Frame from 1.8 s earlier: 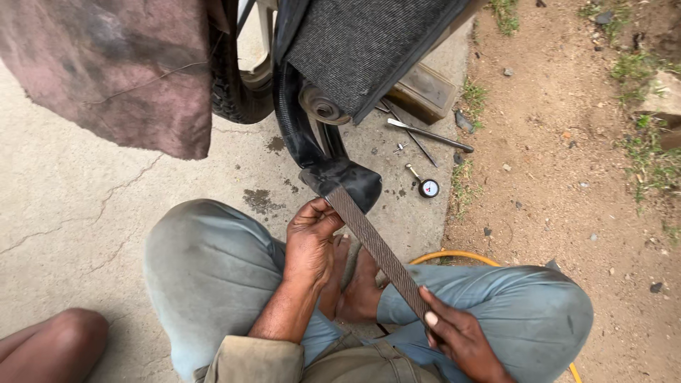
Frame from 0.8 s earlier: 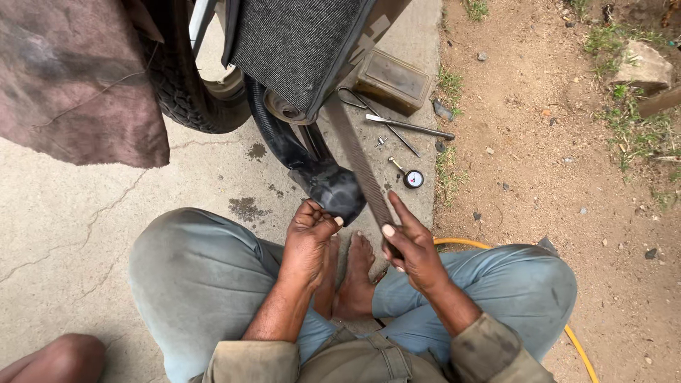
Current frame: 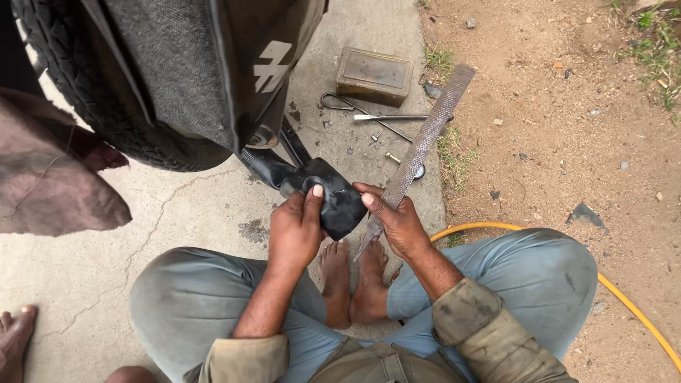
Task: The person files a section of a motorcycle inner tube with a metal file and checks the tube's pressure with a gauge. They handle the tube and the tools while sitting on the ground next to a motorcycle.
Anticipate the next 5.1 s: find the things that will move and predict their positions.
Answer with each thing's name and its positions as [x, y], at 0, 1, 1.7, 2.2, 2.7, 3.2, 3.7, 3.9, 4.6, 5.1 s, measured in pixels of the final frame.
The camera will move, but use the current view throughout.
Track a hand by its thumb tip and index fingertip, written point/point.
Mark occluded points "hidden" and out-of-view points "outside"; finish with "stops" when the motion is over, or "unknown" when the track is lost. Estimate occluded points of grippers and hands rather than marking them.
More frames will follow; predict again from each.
flat metal file: [418, 152] [402, 140] [407, 172] [367, 193] [355, 196] [338, 176] [352, 199] [352, 152] [388, 219] [380, 184]
left hand: [317, 190]/[317, 210] [302, 201]/[323, 197] [306, 202]/[320, 201] [311, 197]/[328, 201] [334, 212]/[319, 201] [344, 215]/[340, 212] [344, 213]/[341, 210] [345, 210]/[339, 212] [352, 212]/[345, 206] [348, 214]/[342, 212]
right hand: [364, 201]/[356, 187] [355, 199]/[352, 196] [390, 249]/[392, 239] [397, 260]/[388, 243] [388, 259]/[389, 231] [371, 246]/[374, 218] [384, 262]/[385, 234] [383, 228]/[385, 198] [422, 278]/[420, 251] [410, 247]/[408, 219]

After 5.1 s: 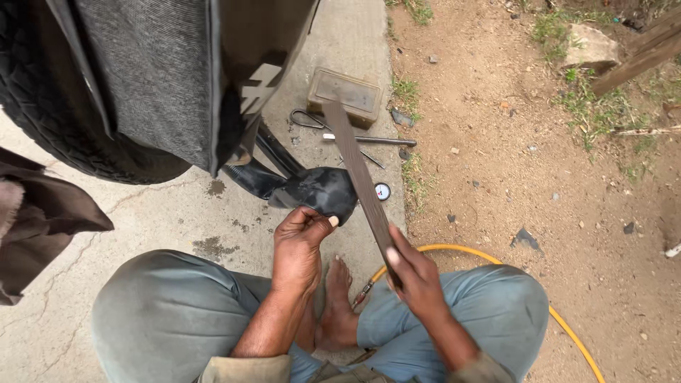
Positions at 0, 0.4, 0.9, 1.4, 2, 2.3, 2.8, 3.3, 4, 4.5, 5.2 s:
flat metal file: [365, 191] [325, 145] [326, 181] [336, 207] [341, 179] [375, 233] [362, 175] [336, 129] [372, 222] [364, 175] [375, 249]
black rubber inner tube: [310, 187] [296, 186] [292, 184] [294, 183] [303, 187] [306, 188] [304, 187] [297, 185] [301, 186] [307, 189] [301, 186]
left hand: [333, 221]/[328, 219] [331, 218]/[327, 217] [325, 217]/[322, 219] [327, 221]/[329, 214] [342, 224]/[341, 222] [337, 223]/[336, 215] [331, 222]/[331, 210] stops
right hand: [392, 257]/[390, 228] [353, 230]/[354, 203] [352, 242]/[350, 215] [364, 266]/[362, 237] [366, 250]/[366, 223] [401, 291]/[398, 262] [387, 249]/[388, 222] [364, 217]/[364, 192] [406, 279]/[402, 252] [389, 245]/[387, 217] [400, 294]/[396, 267]

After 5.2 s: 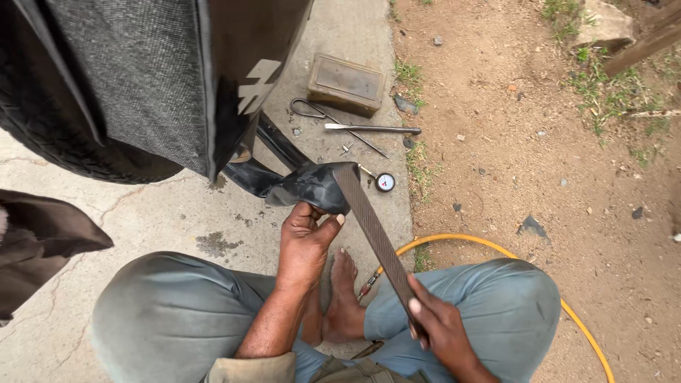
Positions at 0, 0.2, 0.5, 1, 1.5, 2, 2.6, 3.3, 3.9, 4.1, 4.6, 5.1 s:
flat metal file: [382, 247] [344, 186] [375, 204] [353, 153] [351, 121] [342, 130] [350, 122] [362, 181] [434, 152] [450, 170] [351, 205] [381, 255]
left hand: [341, 219]/[336, 210] [343, 217]/[338, 214] [338, 219]/[336, 210] [336, 218]/[335, 210] [340, 220]/[341, 210] [343, 224]/[346, 213] [342, 225]/[346, 215] [334, 218]/[336, 200] [330, 219]/[330, 198] [328, 219]/[323, 197] [324, 209]/[314, 201] [331, 216]/[328, 195]
right hand: [408, 292]/[404, 265] [371, 251]/[372, 222] [402, 264]/[399, 236] [378, 232]/[377, 204] [373, 210]/[375, 181] [366, 216]/[367, 188] [369, 210]/[371, 181] [388, 242]/[386, 215] [436, 159]/[415, 163] [453, 176]/[433, 179] [387, 263]/[376, 241] [416, 306]/[408, 274]

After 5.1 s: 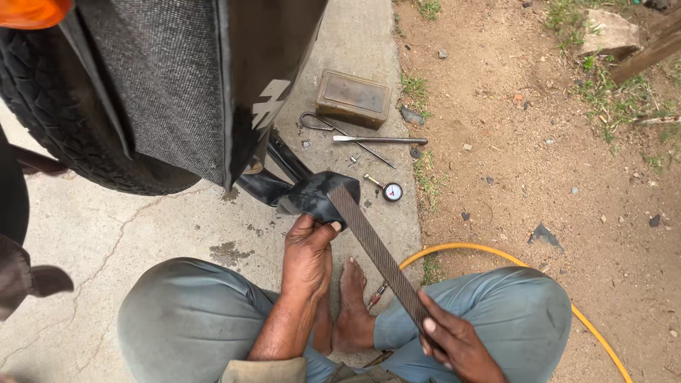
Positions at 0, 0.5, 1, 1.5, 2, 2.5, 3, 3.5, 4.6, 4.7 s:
flat metal file: [387, 266] [380, 223] [359, 169] [344, 138] [347, 164] [363, 196] [363, 227] [377, 260] [385, 269] [375, 247]
left hand: [337, 228]/[334, 208] [342, 232]/[340, 216] [342, 232]/[339, 211] [343, 228]/[344, 208] [350, 235]/[354, 218] [354, 237]/[359, 224] [348, 231]/[350, 217] [343, 230]/[343, 212] [348, 231]/[346, 218] [350, 232]/[352, 220]
right hand: [423, 317]/[415, 284] [416, 283]/[412, 255] [389, 243]/[388, 215] [375, 228]/[376, 197] [376, 247]/[376, 217] [386, 268]/[385, 239] [388, 288]/[386, 259] [404, 309]/[399, 279] [416, 321]/[411, 289] [398, 302]/[396, 271]

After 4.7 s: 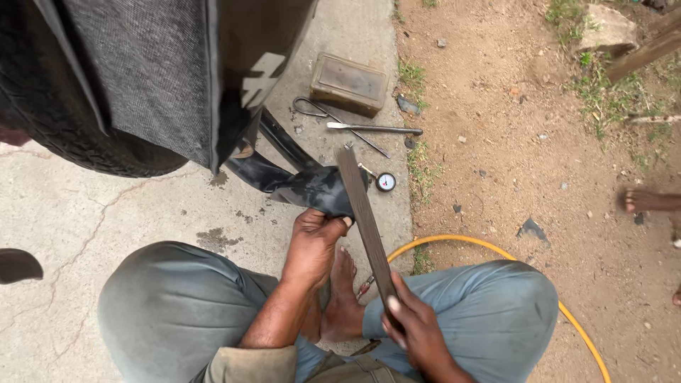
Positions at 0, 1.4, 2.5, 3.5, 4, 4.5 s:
flat metal file: [370, 236] [343, 116] [337, 135] [382, 205] [369, 151] [353, 129]
right hand: [392, 292]/[390, 261] [368, 209]/[370, 178] [362, 219]/[365, 187] [418, 264]/[414, 235] [401, 237]/[401, 207] [375, 217]/[378, 188]

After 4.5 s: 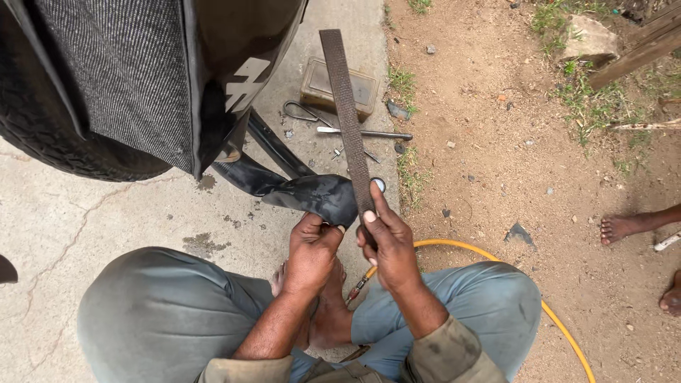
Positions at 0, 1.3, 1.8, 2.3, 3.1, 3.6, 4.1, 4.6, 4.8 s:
flat metal file: [352, 136] [372, 255] [373, 214] [361, 175] [363, 248] [372, 252] [372, 214] [363, 166] [376, 261]
black rubber inner tube: [309, 194] [300, 179] [308, 185] [311, 193] [301, 185] [302, 183] [307, 184] [310, 190] [311, 187]
left hand: [340, 228]/[344, 213] [330, 213]/[327, 209] [339, 218]/[336, 212] [341, 223]/[337, 221] [335, 215]/[333, 206] [334, 216]/[331, 210] [340, 217]/[335, 211] [341, 221]/[340, 213] [345, 220]/[342, 217]
right hand: [372, 225]/[375, 196] [403, 307]/[395, 275] [399, 280]/[397, 250] [384, 254]/[383, 224] [385, 301]/[382, 271] [398, 300]/[393, 269] [399, 276]/[397, 248] [387, 248]/[388, 218] [398, 311]/[394, 281]

